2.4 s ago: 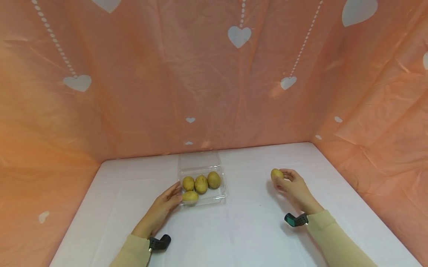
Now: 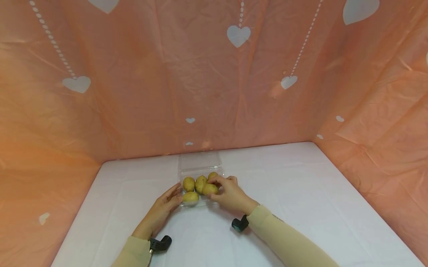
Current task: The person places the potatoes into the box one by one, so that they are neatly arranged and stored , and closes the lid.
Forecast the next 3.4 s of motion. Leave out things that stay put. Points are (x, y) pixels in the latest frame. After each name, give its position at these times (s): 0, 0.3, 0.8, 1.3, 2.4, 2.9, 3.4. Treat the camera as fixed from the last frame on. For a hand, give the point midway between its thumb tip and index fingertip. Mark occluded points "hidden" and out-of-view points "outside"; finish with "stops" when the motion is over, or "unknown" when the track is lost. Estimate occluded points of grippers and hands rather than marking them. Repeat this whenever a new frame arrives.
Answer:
small yellow potato: (210, 190) (212, 192) (213, 193) (213, 194) (216, 197) stops
right hand: (205, 190) (206, 192) (209, 191) (208, 185) (219, 169) stops

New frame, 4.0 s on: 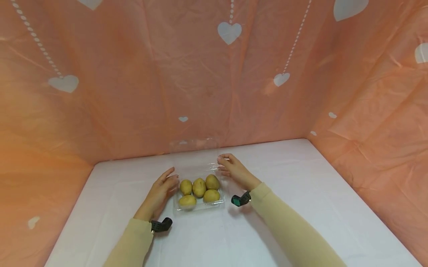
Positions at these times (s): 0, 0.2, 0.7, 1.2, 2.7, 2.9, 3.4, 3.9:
left hand: (172, 174) (171, 171) (169, 173) (168, 176) (174, 194) stops
right hand: (216, 159) (218, 156) (219, 160) (220, 166) (219, 190) stops

